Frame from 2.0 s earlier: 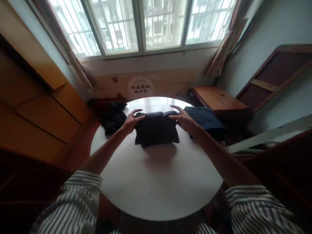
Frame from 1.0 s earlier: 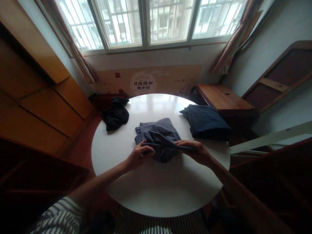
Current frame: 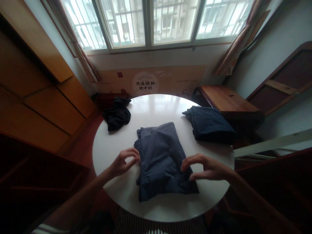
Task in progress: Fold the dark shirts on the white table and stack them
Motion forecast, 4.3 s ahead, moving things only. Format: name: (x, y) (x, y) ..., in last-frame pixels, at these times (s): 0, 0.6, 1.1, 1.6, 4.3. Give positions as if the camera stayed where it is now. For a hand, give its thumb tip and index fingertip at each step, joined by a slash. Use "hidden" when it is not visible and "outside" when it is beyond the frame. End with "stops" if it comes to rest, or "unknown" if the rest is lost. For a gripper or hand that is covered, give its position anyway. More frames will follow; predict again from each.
slate gray shirt: (163, 159) (162, 157) (162, 159) (161, 156) (160, 131)
left hand: (138, 161)/(140, 161) (143, 130)/(141, 131) (136, 134)/(136, 133) (141, 182)/(152, 169) (151, 113)/(147, 108)
right hand: (189, 180)/(183, 173) (148, 199)/(145, 179) (161, 200)/(152, 186) (193, 184)/(174, 173) (165, 112)/(168, 112)

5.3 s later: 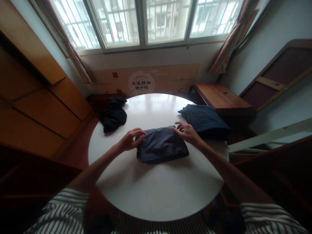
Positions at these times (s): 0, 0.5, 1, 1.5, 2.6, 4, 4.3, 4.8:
slate gray shirt: (162, 145) (162, 147) (155, 121) (157, 149) (160, 146) (163, 148) (164, 148) (171, 147)
left hand: (143, 138)/(146, 137) (150, 140)/(149, 136) (144, 138)/(149, 137) (140, 144)/(136, 138) (140, 133)/(143, 131) (160, 122)/(160, 118) (143, 130)/(138, 128) (151, 140)/(150, 133)
right hand: (171, 129)/(173, 126) (165, 135)/(169, 132) (179, 135)/(170, 131) (171, 134)/(174, 130) (175, 128)/(175, 123) (161, 136)/(160, 133) (159, 137)/(159, 135) (170, 139)/(162, 125)

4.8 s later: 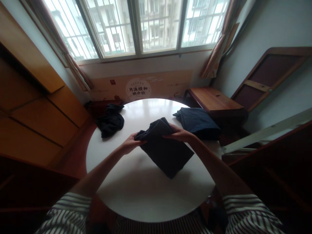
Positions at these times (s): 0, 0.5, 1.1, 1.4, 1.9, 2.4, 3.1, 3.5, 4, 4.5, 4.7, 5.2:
slate gray shirt: (164, 147) (201, 115) (201, 122) (199, 126) (198, 125) (202, 121) (198, 125) (200, 122) stops
black polo shirt with striped sleeve: (110, 121) (110, 121) (110, 121) (110, 121) (110, 121) (110, 121) (110, 121) (110, 121) (110, 119) (147, 134) (143, 138) (141, 137)
left hand: (147, 142)/(146, 136) (186, 113)/(190, 119) (195, 127)/(192, 129) (194, 128)/(192, 129) (194, 129)/(192, 131) (205, 135)/(202, 127) (217, 148)/(220, 137) (177, 148)/(182, 149) (125, 121)/(122, 119) (140, 135)/(139, 140) (135, 125)/(135, 125) (131, 121)/(133, 121)
right hand: (164, 140)/(157, 127) (201, 102)/(202, 99) (194, 103)/(194, 102) (181, 109)/(180, 109) (180, 110)/(182, 108) (196, 105)/(200, 105) (178, 112)/(179, 106) (169, 109)/(170, 113) (157, 131)/(156, 134) (164, 133)/(158, 121) (161, 132)/(154, 127) (161, 131)/(153, 125)

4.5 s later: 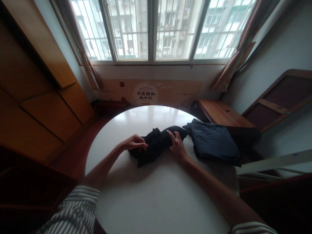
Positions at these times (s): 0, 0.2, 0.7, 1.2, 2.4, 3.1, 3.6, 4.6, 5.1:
black polo shirt with striped sleeve: (154, 144) (149, 148) (147, 147) (144, 142) (149, 137) (158, 153) (163, 149) (151, 129) (149, 129)
left hand: (147, 145)/(145, 150) (143, 134)/(142, 133) (139, 128)/(140, 129) (131, 128)/(133, 126) (140, 111)/(139, 113) (156, 132)/(155, 131) (157, 125)/(159, 122) (128, 99)/(130, 97) (138, 134)/(138, 130)
right hand: (172, 145)/(167, 131) (169, 144)/(162, 138) (169, 144)/(162, 136) (170, 149)/(163, 143) (177, 139)/(172, 131) (175, 144)/(169, 141) unknown

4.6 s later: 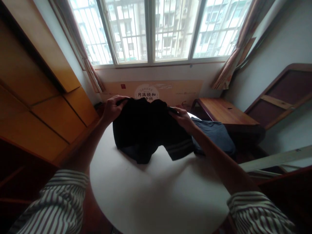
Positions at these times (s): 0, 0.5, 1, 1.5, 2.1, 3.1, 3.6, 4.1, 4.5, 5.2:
black polo shirt with striped sleeve: (149, 127) (149, 128) (150, 129) (154, 133) (157, 134) (154, 138) (154, 152) (152, 158) (153, 160) (154, 165)
left hand: (127, 101)/(129, 98) (138, 133)/(138, 130) (122, 124)/(126, 120) (127, 125)/(126, 126) (147, 137)/(144, 143) (147, 146)/(147, 143) (115, 159)/(106, 164) (124, 130)/(121, 130) (110, 126)/(110, 126) (144, 128)/(139, 124)
right hand: (169, 113)/(168, 113) (152, 146)/(150, 136) (154, 141)/(161, 142) (170, 140)/(172, 136) (170, 133)/(177, 139) (165, 172)/(166, 170) (192, 196)/(201, 196) (171, 171)/(167, 173) (170, 191)/(174, 195) (166, 124)/(170, 120)

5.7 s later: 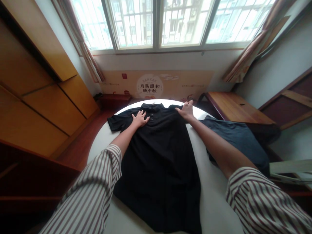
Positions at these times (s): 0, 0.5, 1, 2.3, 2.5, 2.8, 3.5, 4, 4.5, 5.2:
black polo shirt with striped sleeve: (158, 161) (154, 156) (156, 148) (156, 161) (156, 161) (156, 161) (156, 161) (161, 159) (163, 158) (157, 156)
left hand: (150, 117)/(146, 112) (151, 123)/(150, 120) (128, 206)/(137, 201) (138, 154)/(139, 149) (149, 131)/(147, 124) (150, 120)/(150, 115) (150, 112)/(150, 109) (150, 112)/(151, 109) (150, 113)/(150, 110) (116, 121)/(111, 121)
right hand: (177, 107)/(183, 103) (176, 233)/(169, 210) (213, 212)/(205, 204) (175, 164)/(171, 156) (157, 134)/(156, 127) (153, 120)/(154, 116) (154, 116)/(156, 112) (186, 112)/(188, 111) (198, 112)/(200, 110) (142, 232)/(145, 203)

